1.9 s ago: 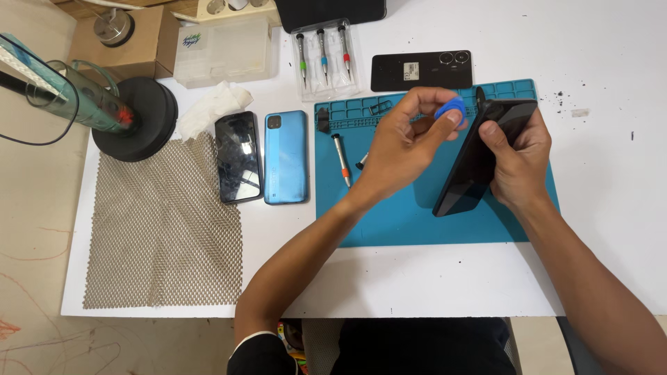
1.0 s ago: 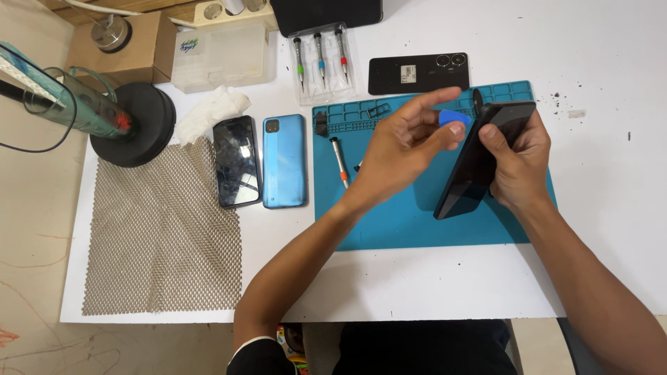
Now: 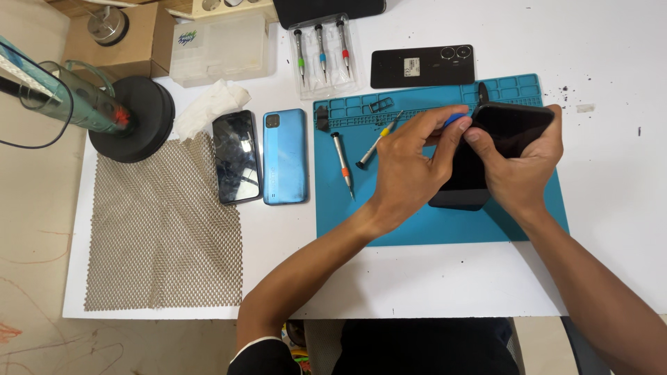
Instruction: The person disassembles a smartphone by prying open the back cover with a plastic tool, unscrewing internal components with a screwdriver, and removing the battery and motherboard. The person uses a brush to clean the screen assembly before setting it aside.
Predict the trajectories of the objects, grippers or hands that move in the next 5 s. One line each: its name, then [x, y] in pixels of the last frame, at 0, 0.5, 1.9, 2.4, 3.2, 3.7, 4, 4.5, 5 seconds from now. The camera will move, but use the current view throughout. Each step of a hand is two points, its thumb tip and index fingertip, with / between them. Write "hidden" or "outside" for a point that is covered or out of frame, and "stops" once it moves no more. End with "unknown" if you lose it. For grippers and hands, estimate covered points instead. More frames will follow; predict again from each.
black plastic phone frame: [486, 152] [484, 151] [476, 155] [478, 156] [480, 158] [482, 154] [485, 152] [488, 147] [476, 143]
blue plastic pry pick: [456, 121] [454, 123] [445, 131] [444, 136] [455, 137] [453, 136] [451, 138] [426, 175] hidden
left hand: [465, 127]/[464, 107] [462, 129]/[460, 110] [455, 136]/[452, 121] [450, 143]/[447, 125] [465, 143]/[464, 126] [462, 143]/[458, 126] [461, 140]/[457, 125] [440, 171]/[437, 161] [417, 176]/[418, 166]
right hand: [471, 129]/[511, 120] [470, 131]/[511, 119] [469, 136]/[502, 119] [463, 140]/[502, 126] [488, 134]/[502, 122] [479, 134]/[507, 128] [474, 134]/[510, 130] [486, 130]/[523, 128] [496, 142]/[500, 135]

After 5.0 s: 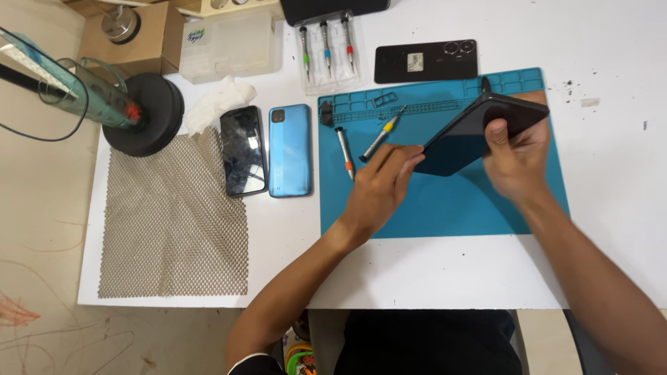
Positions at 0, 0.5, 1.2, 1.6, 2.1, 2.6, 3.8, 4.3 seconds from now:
black smartphone body with screen: [477, 133] [487, 134] [479, 142] [482, 138] [487, 138] [488, 138] [495, 118] [514, 106]
black plastic phone frame: [477, 129] [487, 128] [481, 136] [483, 131] [488, 131] [489, 130] [497, 110] [515, 98]
blue plastic pry pick: hidden hidden hidden [419, 138] [407, 135] [407, 131] [414, 99] [437, 73]
left hand: [418, 162]/[419, 153] [428, 162]/[429, 146] [408, 154]/[415, 140] [413, 149]/[417, 134] [407, 143]/[408, 127] [409, 138]/[409, 127] [412, 151]/[382, 117] [467, 171]/[471, 168]
right hand: [497, 127]/[502, 121] [494, 138]/[504, 121] [483, 154]/[488, 136] [487, 147]/[502, 132] [491, 146]/[511, 134] [491, 143]/[513, 136] [509, 115]/[520, 120] [532, 103]/[544, 107]

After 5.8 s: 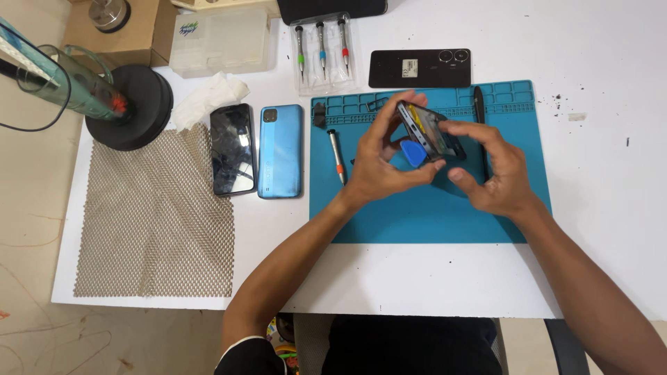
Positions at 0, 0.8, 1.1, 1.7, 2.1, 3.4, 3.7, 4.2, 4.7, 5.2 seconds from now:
black smartphone body with screen: [430, 133] [441, 132] [443, 133] [449, 140] [454, 138] [462, 138] [463, 141] [465, 138] [454, 140] [472, 163]
black plastic phone frame: [439, 130] [445, 130] [447, 130] [454, 135] [460, 131] [468, 124] [470, 128] [471, 124] [461, 131] [475, 157]
blue plastic pry pick: [414, 153] [438, 150] [436, 148] [425, 126] [422, 120] [420, 115] [423, 124] [427, 114] [415, 121] hidden
left hand: [438, 165]/[413, 91] [446, 175]/[448, 153] [434, 161]/[446, 149] [419, 130]/[424, 112] [416, 122]/[425, 107] [425, 118]/[430, 104] [423, 126]/[429, 112] [427, 116]/[434, 100] [422, 125]/[423, 108] [442, 159]/[441, 145]
right hand: [442, 169]/[453, 129] [461, 154]/[430, 99] [465, 155]/[430, 104] [482, 148]/[431, 106] [492, 139]/[435, 106] [508, 138]/[442, 107] [514, 132]/[437, 116] [509, 133]/[443, 115] [496, 150]/[447, 120] [449, 178]/[455, 151]

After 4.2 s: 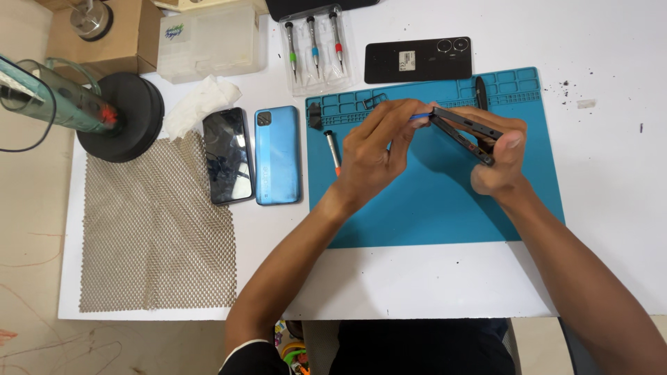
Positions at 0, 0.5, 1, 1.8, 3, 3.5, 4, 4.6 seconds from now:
black smartphone body with screen: [462, 140] [450, 144] [470, 167] [442, 148] [469, 145] [472, 142] [475, 133] [479, 130]
black plastic phone frame: [468, 125] [457, 133] [474, 160] [448, 138] [473, 123] [474, 114] [478, 101] [481, 94]
blue plastic pry pick: [420, 118] [407, 125] hidden hidden [414, 130] [411, 124] [406, 114] [403, 107]
left hand: [420, 119]/[427, 103] [415, 129]/[415, 111] [438, 163]/[436, 151] [444, 173]/[447, 162] [408, 134]/[414, 121] [404, 129]/[409, 112] [402, 119]/[408, 104] [407, 109]/[410, 97]
right hand: [509, 136]/[438, 114] [496, 155]/[443, 121] [447, 184]/[452, 155] [471, 144]/[464, 157] [516, 114]/[505, 147] [530, 104]/[516, 143] [549, 88]/[519, 129] [562, 85]/[527, 121]

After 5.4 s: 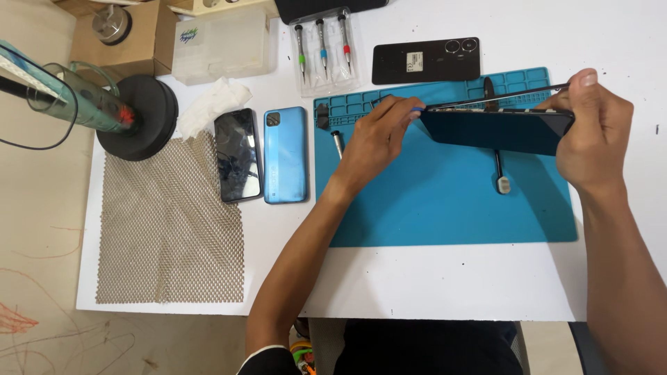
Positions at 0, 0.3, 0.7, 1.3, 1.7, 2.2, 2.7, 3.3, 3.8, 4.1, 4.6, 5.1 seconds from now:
black smartphone body with screen: [497, 131] [496, 131] [499, 126] [510, 120] [516, 116] [530, 105] [480, 106] [425, 115] [438, 137] [445, 141] [452, 145] [447, 146]
black plastic phone frame: [500, 97] [500, 96] [501, 92] [516, 86] [521, 85] [540, 72] [507, 94] [451, 99] [464, 87] [462, 94] [478, 87] [480, 86]
blue plastic pry pick: [417, 109] [417, 105] [409, 108] [429, 131] hidden hidden hidden hidden hidden hidden hidden hidden
left hand: [417, 116]/[421, 105] [415, 109]/[422, 98] [416, 114]/[420, 101] [435, 130]/[432, 127] [440, 137]/[430, 133] [451, 157]/[442, 144] [465, 132]/[459, 100] [412, 127]/[417, 98] [418, 138]/[426, 121] [423, 139]/[434, 122] [428, 144]/[442, 127] [439, 150]/[438, 129]
right hand: [587, 81]/[547, 133] [585, 82]/[541, 124] [593, 79]/[551, 127] [611, 72]/[573, 121] [613, 71]/[582, 109] [633, 65]/[586, 84] [548, 117]/[527, 137] [435, 158]/[455, 150] [434, 144]/[447, 126] [441, 135]/[457, 122] [445, 134]/[448, 117] [475, 115]/[478, 108]

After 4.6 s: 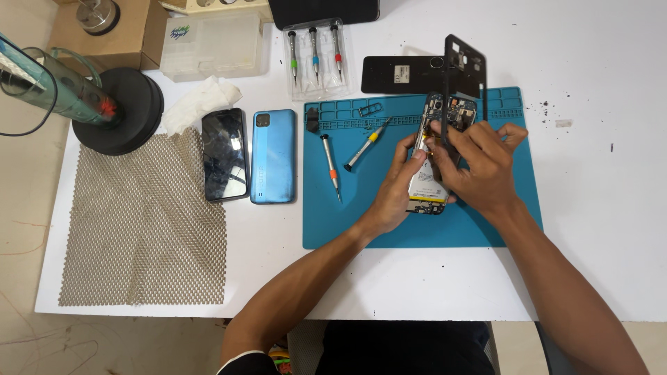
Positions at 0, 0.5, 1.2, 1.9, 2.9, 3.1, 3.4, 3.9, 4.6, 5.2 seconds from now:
black smartphone body with screen: [439, 154] [434, 155] [417, 162] stops
black plastic phone frame: [465, 101] [467, 101] [466, 104] [476, 93] [387, 113] [385, 114] [384, 114] [386, 115] [388, 113] [398, 113]
left hand: [418, 152]/[430, 137] [428, 157]/[426, 138] [412, 159]/[396, 141] [435, 155]/[434, 150] [380, 117]/[385, 110] [379, 121]/[385, 111] [379, 123]/[383, 113] [380, 125]/[382, 115] [384, 127]/[388, 116] [400, 135]/[397, 123]
right hand: [433, 143]/[437, 127] [461, 127]/[464, 121] [449, 138]/[454, 132] [445, 142]/[447, 140] [408, 182]/[399, 161] [406, 183]/[398, 164] [405, 184]/[400, 163] [405, 185]/[399, 163] [406, 185]/[397, 168] [400, 188]/[399, 182]

